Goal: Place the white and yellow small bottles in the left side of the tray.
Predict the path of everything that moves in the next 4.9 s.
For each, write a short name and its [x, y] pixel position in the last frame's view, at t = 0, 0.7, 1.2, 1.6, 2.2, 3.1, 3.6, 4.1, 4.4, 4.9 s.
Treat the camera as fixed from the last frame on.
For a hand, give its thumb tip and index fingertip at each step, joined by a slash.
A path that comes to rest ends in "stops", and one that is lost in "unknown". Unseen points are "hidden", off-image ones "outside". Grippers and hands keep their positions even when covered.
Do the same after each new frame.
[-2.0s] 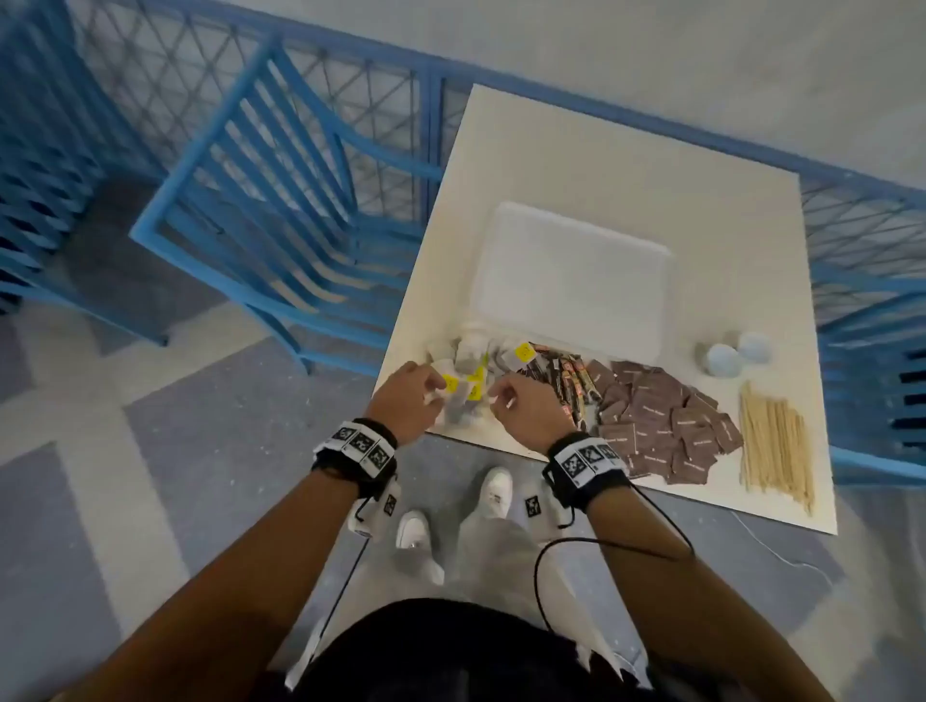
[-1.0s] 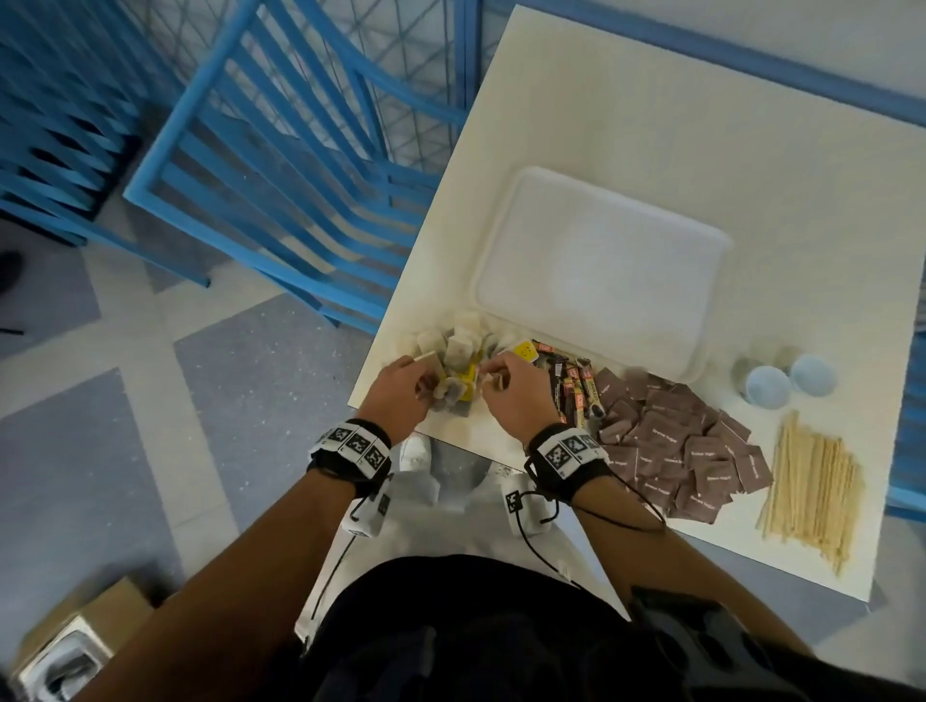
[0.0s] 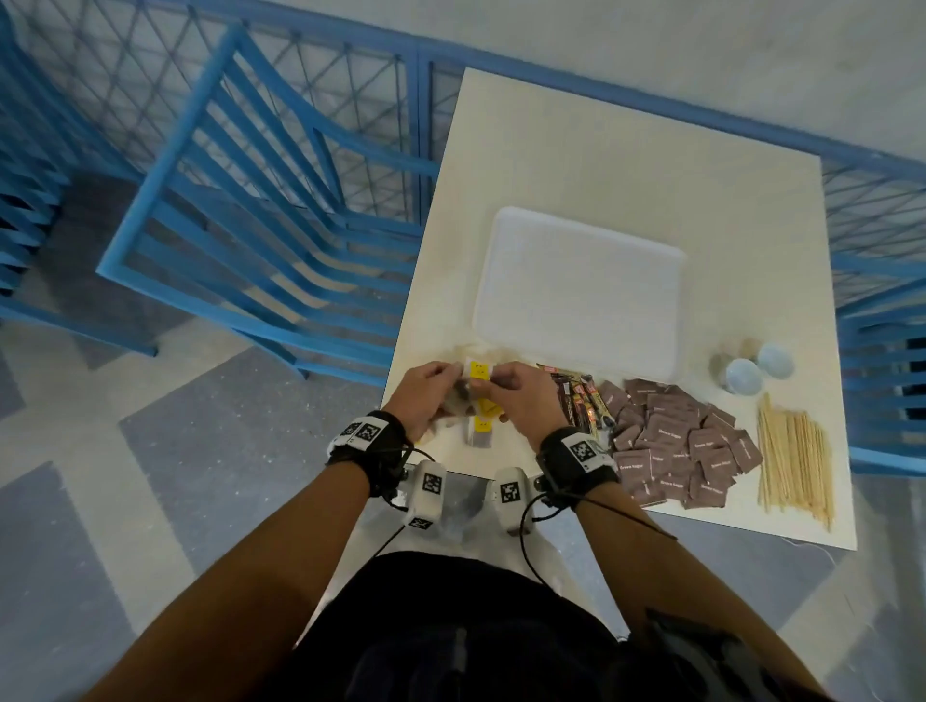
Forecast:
white tea bag with yellow tag: hidden [480, 380] [546, 319] [564, 295] [546, 282] [548, 278] [520, 225] [510, 216] stops
white tea bag with yellow tag: [477, 372] [461, 356] [502, 330] hidden hidden hidden [481, 321] [471, 309] [474, 310] [470, 303]
left hand: [459, 367]/[468, 379] [454, 353]/[461, 353] [505, 328]/[519, 313] [553, 300]/[544, 313] [534, 288]/[531, 297] [528, 270]/[530, 274] [479, 304]/[486, 304] [473, 301]/[477, 304] [475, 300]/[479, 303] [476, 294]/[478, 298]
right hand: [473, 383]/[486, 382] [485, 384]/[489, 379] [548, 304]/[537, 305] [564, 280]/[562, 268] [564, 253]/[562, 237] [553, 279]/[554, 285] [527, 228]/[527, 233] [517, 218]/[520, 217] [517, 217]/[519, 217] [512, 227]/[516, 230]

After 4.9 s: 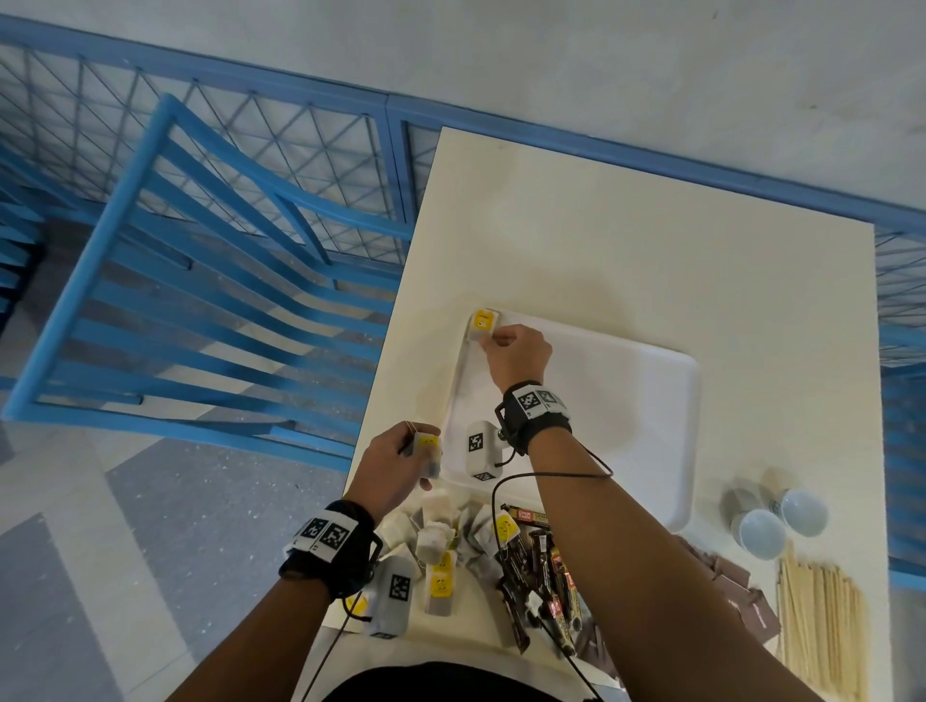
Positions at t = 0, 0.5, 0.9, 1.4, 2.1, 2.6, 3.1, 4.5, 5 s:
white tea bag with yellow tag: [427, 447] [433, 423] [460, 428] [472, 442] [472, 446] [460, 438] [460, 428] [479, 335] [480, 332]
left hand: [434, 437]/[437, 439] [432, 421]/[434, 422] [451, 431]/[452, 440] [459, 445]/[455, 430] [465, 449]/[462, 450] [454, 443]/[456, 447] [450, 433]/[451, 432] [423, 445]/[430, 440] [426, 447]/[431, 436]
right hand: [486, 337]/[491, 339] [450, 390]/[451, 379] [469, 416]/[469, 413] [475, 438]/[473, 430] [496, 425]/[473, 433] [469, 429]/[460, 413] [471, 432]/[469, 428] [492, 342]/[502, 336] [478, 356]/[486, 361]

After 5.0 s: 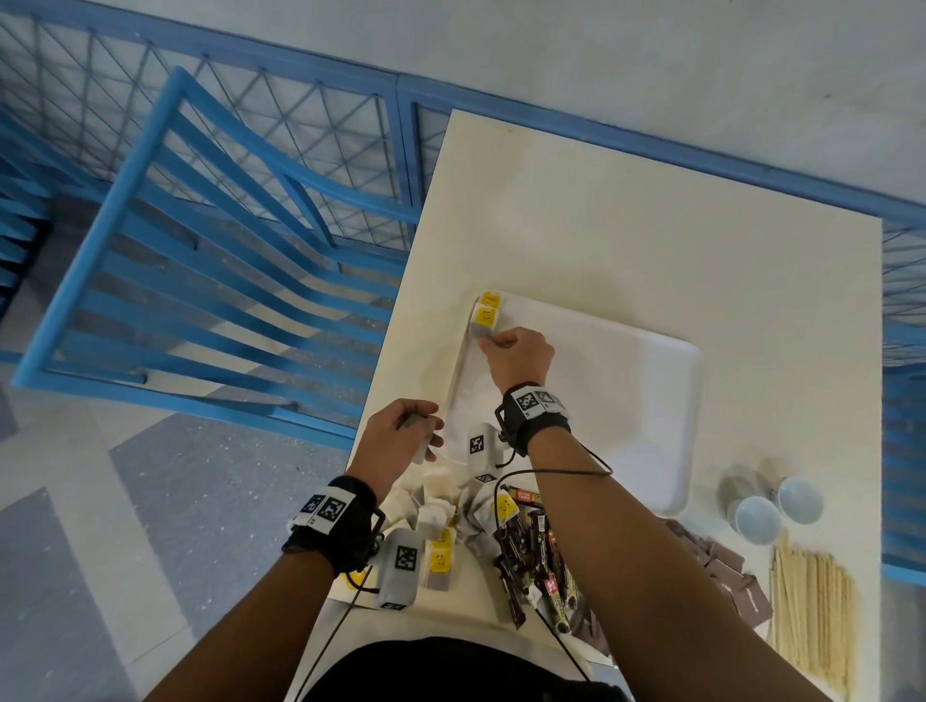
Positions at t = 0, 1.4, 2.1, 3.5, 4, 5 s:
white tea bag: hidden [453, 417] [454, 437] [481, 332] stops
white tea bag: hidden [435, 457] hidden [413, 447] [424, 443] [465, 438]
left hand: [429, 425]/[434, 415] [454, 424]/[444, 409] [446, 426]/[458, 432] [414, 436]/[418, 423] [426, 435]/[426, 416] [441, 429]/[452, 427]
right hand: [483, 339]/[490, 344] [467, 412]/[468, 403] [469, 423]/[475, 410] [486, 337]/[491, 338] [502, 341]/[512, 331] [471, 444]/[474, 436]

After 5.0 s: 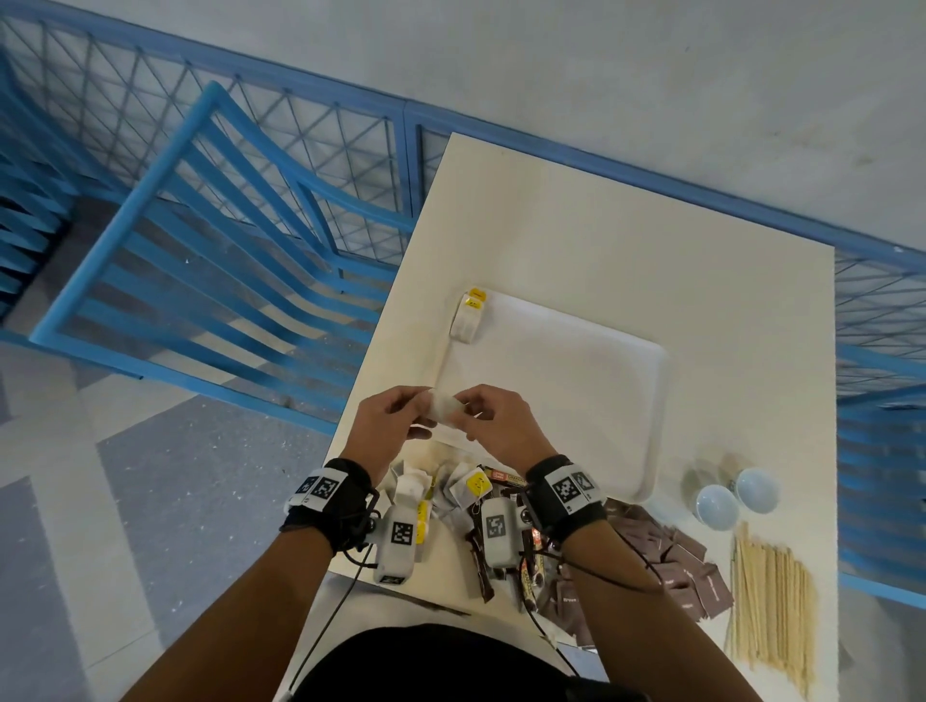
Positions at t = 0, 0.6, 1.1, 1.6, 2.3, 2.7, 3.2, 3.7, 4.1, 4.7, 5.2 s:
white tea bag: [444, 407] [451, 412] [462, 392] [461, 380] [448, 371] [460, 337] stops
bunch of white tea bags: hidden hidden hidden hidden hidden hidden [396, 484] [393, 488] [393, 479] [414, 437] [444, 414]
left hand: [423, 398]/[433, 396] [433, 397]/[438, 398] [450, 389]/[449, 386] [454, 402]/[449, 398] [433, 390]/[434, 394] [402, 404]/[409, 406] [398, 412]/[403, 409] [383, 498]/[388, 466] [383, 472]/[389, 464] [410, 414]/[415, 424] [455, 406]/[465, 391]
right hand: [449, 412]/[452, 406] [457, 406]/[463, 408] [468, 368]/[469, 370] [470, 362]/[467, 364] [459, 362]/[459, 360] [467, 331]/[470, 331] [471, 349]/[475, 345] [415, 489]/[418, 455] [442, 467]/[443, 457] [435, 439]/[438, 421] [469, 391]/[479, 366]

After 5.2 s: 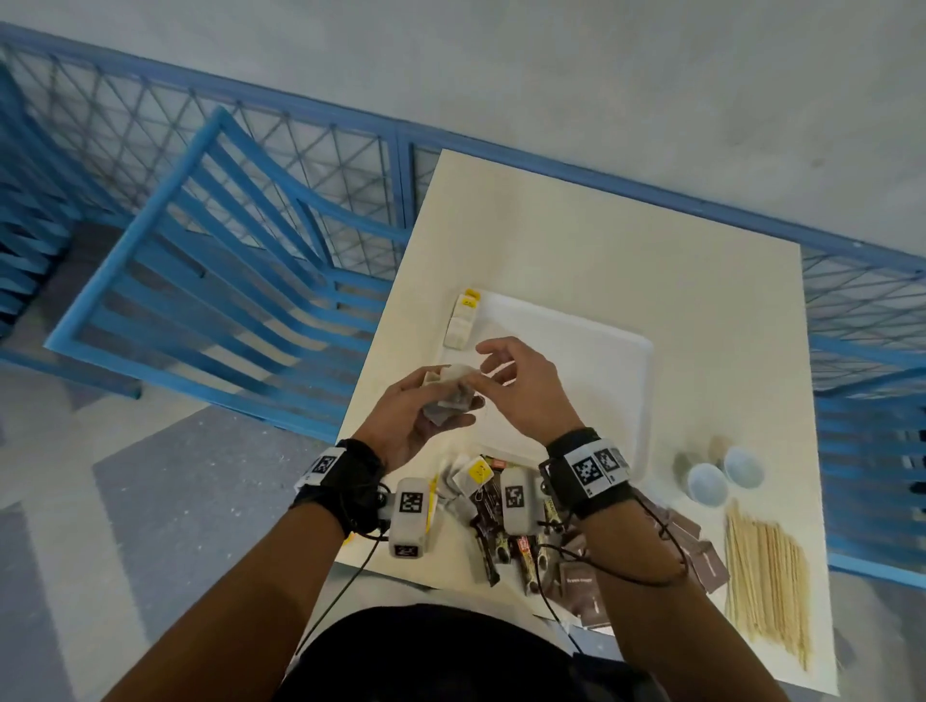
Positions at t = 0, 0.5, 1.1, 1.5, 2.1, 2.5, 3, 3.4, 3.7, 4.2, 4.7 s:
white tea bag: hidden [461, 379] [478, 365] [470, 372] [460, 365] [460, 365] [452, 356] [452, 346] [452, 341] stops
white tea bag: hidden hidden hidden hidden hidden hidden hidden hidden hidden [415, 377] [434, 372]
bunch of white tea bags: [447, 397] [458, 399] [442, 404] [448, 408] [437, 401] [437, 402] [432, 392] [406, 405] [395, 403] [401, 391] [422, 403]
left hand: [457, 390]/[465, 378] [470, 386]/[474, 378] [460, 395]/[462, 388] [470, 385]/[464, 389] [462, 381]/[454, 391] [462, 383]/[455, 390] [451, 372]/[448, 378] [422, 395]/[423, 392] [406, 402]/[411, 395] [414, 387]/[413, 368] [432, 384]/[432, 395]
right hand: [470, 375]/[478, 352] [471, 375]/[476, 370] [497, 349]/[495, 343] [483, 355]/[478, 344] [468, 342]/[464, 349] [467, 349]/[465, 345] [466, 364]/[467, 364] [461, 349]/[463, 350] [462, 348]/[464, 348] [427, 363]/[424, 370] [452, 362]/[448, 365]

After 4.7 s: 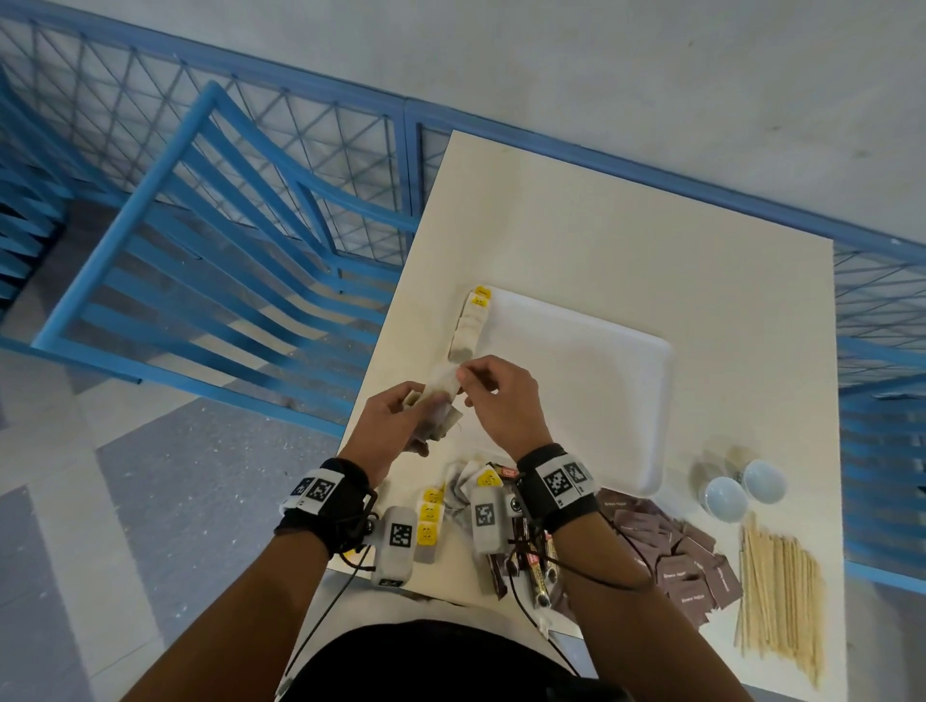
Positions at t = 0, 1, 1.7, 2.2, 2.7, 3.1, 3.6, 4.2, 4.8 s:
white tea bag: [444, 384] [450, 371] [459, 361] stops
white tea bag: hidden hidden hidden [421, 403] [448, 403] [452, 396] [438, 400] [454, 372] [455, 372]
bunch of white tea bags: [431, 417] [433, 418] [400, 420] [404, 415] [420, 429] [422, 428] [412, 424] [400, 453] [395, 442]
left hand: [442, 395]/[441, 405] [438, 402]/[442, 407] [409, 403]/[415, 405] [416, 398]/[423, 391] [436, 399]/[442, 403] [446, 413]/[444, 415] [431, 408]/[431, 414] [420, 432]/[419, 443] [406, 441]/[414, 430]
right hand: [463, 372]/[459, 374] [461, 378]/[465, 381] [465, 362]/[473, 363] [432, 393]/[433, 393] [459, 386]/[460, 380] [456, 378]/[455, 375] [436, 387]/[446, 400] [463, 365]/[466, 368] [468, 368]/[473, 369]

